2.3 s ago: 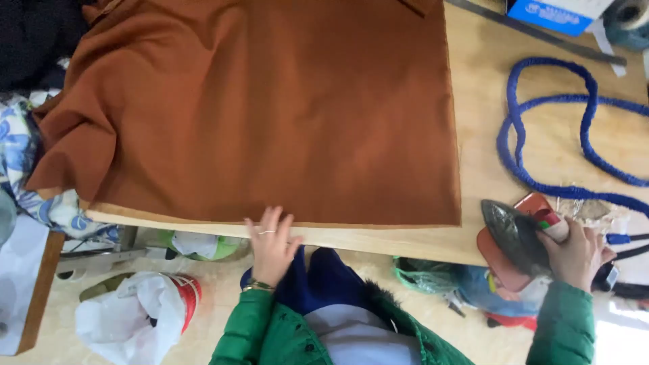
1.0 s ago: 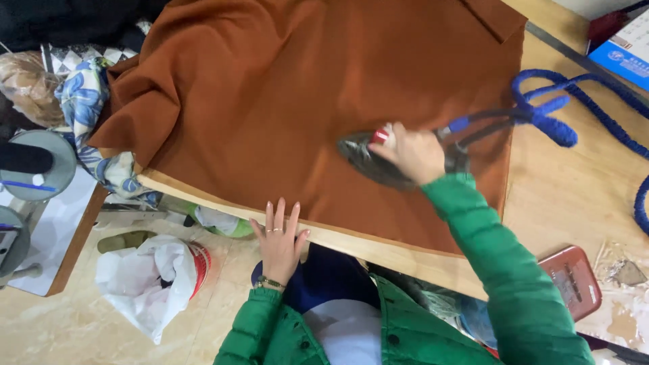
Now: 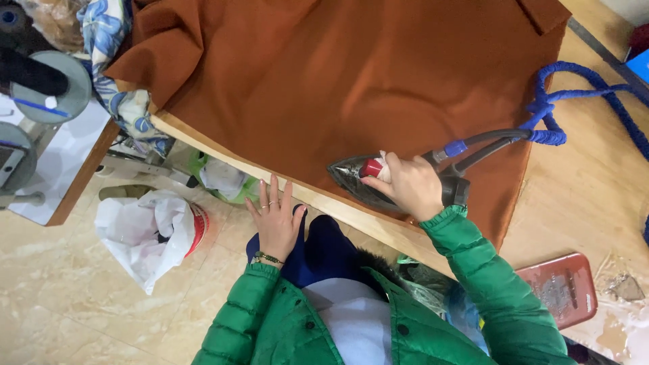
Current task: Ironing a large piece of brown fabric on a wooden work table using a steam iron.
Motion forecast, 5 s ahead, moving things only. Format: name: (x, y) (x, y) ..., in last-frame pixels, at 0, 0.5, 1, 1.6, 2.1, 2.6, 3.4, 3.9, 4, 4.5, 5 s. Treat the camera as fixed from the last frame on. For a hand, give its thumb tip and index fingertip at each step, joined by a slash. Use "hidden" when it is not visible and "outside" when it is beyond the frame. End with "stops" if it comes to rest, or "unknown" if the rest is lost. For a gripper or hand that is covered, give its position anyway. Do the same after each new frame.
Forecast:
steam iron: (390, 184) (364, 184) (364, 182) (412, 181) (448, 208) (484, 180) (491, 235) (505, 169) (508, 156) (505, 152) (502, 212)
left hand: (307, 206)/(289, 183) (306, 208)/(287, 186) (304, 209)/(285, 188) (339, 220)/(328, 195) (356, 224)/(351, 198) (360, 232)/(357, 205) (382, 235)/(382, 209) (377, 234)/(379, 208) (372, 234)/(375, 209) (362, 237)/(363, 211) (376, 242)/(379, 216)
right hand: (364, 181)/(389, 168) (333, 185)/(357, 167) (332, 187)/(358, 166) (386, 177)/(411, 161) (423, 205)/(452, 193) (460, 171)/(492, 160) (464, 235)/(495, 226) (488, 152)/(519, 148) (494, 133)/(523, 132) (490, 129)/(516, 121) (477, 207)/(509, 198)

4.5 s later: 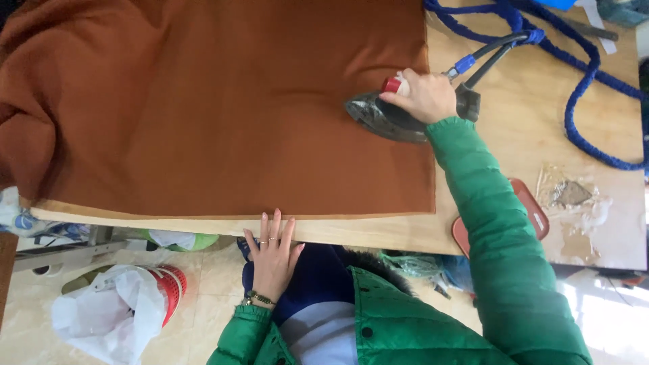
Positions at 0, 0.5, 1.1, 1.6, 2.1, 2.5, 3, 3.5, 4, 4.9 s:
steam iron: (406, 112) (415, 171) (408, 192) (409, 192) (378, 163) (355, 98) (353, 76) (338, 137) (357, 141) (408, 30)
left hand: (302, 244)/(293, 219) (317, 243)/(311, 217) (323, 241)/(317, 215) (325, 239)/(321, 214) (331, 232)/(326, 208) (297, 237)/(284, 212) (250, 213)/(238, 189) (241, 128)/(231, 99) (195, 127)/(169, 98) (286, 176)/(284, 142)
right hand: (382, 95)/(405, 78) (391, 175)/(417, 156) (386, 199)/(411, 181) (384, 202)/(410, 182) (349, 158)/(373, 138) (328, 82)/(358, 67) (326, 52)/(361, 43) (315, 130)/(344, 112) (333, 146)/(364, 128) outside/(424, 3)

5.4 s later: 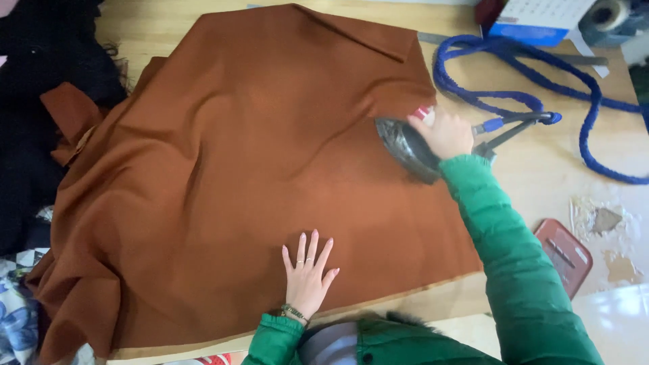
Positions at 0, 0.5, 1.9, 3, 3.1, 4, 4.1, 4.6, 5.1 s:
steam iron: (426, 145) (433, 221) (436, 170) (331, 175) (330, 186) (260, 165) (258, 158) (282, 219) (289, 164)
left hand: (336, 269)/(332, 240) (339, 267)/(332, 239) (336, 266)/(328, 237) (244, 259)/(227, 241) (244, 255)/(227, 240) (215, 226)/(200, 212) (217, 233)/(200, 219) (229, 235)/(212, 218) (268, 228)/(248, 206)
right hand: (409, 118)/(436, 123) (420, 205)/(441, 190) (423, 141)/(444, 143) (305, 172)/(325, 152) (306, 187)/(325, 164) (226, 155)/(255, 138) (222, 151)/(253, 132) (253, 230)/(271, 203) (256, 163)/(282, 143)

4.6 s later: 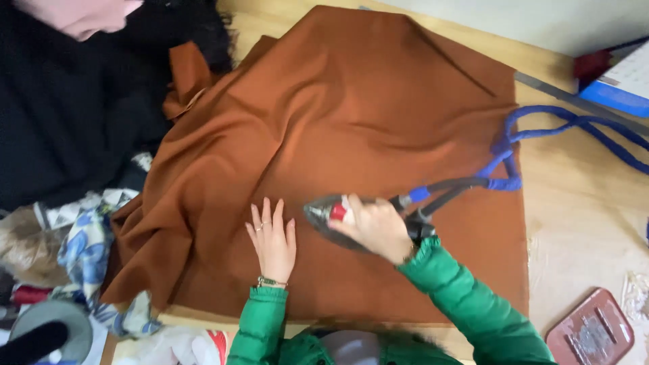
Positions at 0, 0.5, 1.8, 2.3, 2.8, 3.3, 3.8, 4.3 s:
steam iron: (357, 222) (374, 170) (362, 154) (400, 210) (419, 150) (412, 107) (409, 131) (432, 210)
left hand: (292, 222)/(281, 202) (327, 224)/(315, 198) (327, 227)/(315, 201) (388, 248)/(392, 258) (551, 253)/(555, 230) (347, 212)/(339, 185) (347, 215)/(338, 183) (353, 215)/(339, 181)
right hand: (328, 225)/(349, 203) (345, 162)/(371, 148) (334, 132)/(361, 130) (379, 201)/(401, 184) (396, 129)/(424, 126) (389, 82)/(415, 82) (386, 107)/(411, 106) (409, 214)/(433, 195)

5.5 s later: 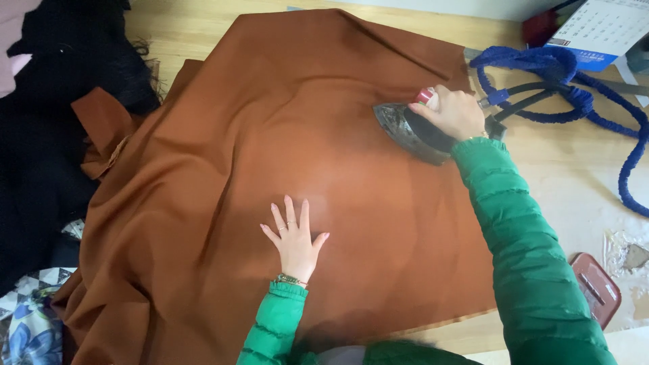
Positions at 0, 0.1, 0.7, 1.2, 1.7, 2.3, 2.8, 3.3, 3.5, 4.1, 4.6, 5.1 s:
steam iron: (430, 128) (429, 128) (431, 120) (427, 120) (398, 161) (387, 113) (388, 109) (386, 108) (385, 133) (438, 223) (473, 135) (465, 117)
right hand: (409, 108)/(436, 102) (409, 108)/(436, 101) (409, 94)/(434, 94) (406, 93)/(434, 89) (372, 149)/(398, 139) (357, 95)/(387, 89) (358, 90)/(388, 83) (358, 88)/(388, 83) (356, 112)/(384, 106) (417, 225)/(442, 209) (456, 112)/(477, 105) (450, 91)/(477, 85)

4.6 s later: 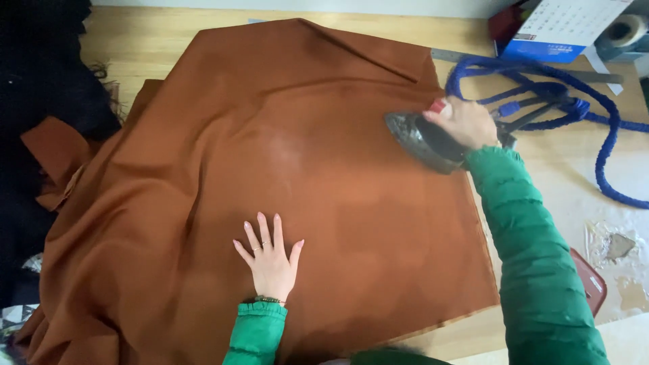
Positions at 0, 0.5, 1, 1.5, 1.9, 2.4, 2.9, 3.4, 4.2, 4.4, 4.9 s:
steam iron: (442, 138) (433, 120) (429, 128) (416, 124) (397, 118) (392, 117) (392, 124) (408, 257) (575, 310) (580, 310) (582, 316)
left hand: (303, 241)/(277, 215) (302, 240)/(276, 214) (301, 240)/(276, 215) (301, 240)/(276, 215) (301, 240)/(276, 215) (303, 239)/(277, 215) (303, 240)/(277, 216) (301, 238)/(277, 214) (297, 238)/(275, 218) (297, 237)/(275, 218) (246, 324)/(229, 315)
right hand: (422, 117)/(444, 108) (415, 95)/(443, 87) (412, 105)/(435, 99) (396, 98)/(420, 101) (375, 92)/(402, 95) (367, 96)/(395, 88) (365, 106)/(390, 97) (383, 271)/(394, 241) (576, 310)/(574, 280) (578, 306)/(581, 285) (463, 260)/(480, 237)

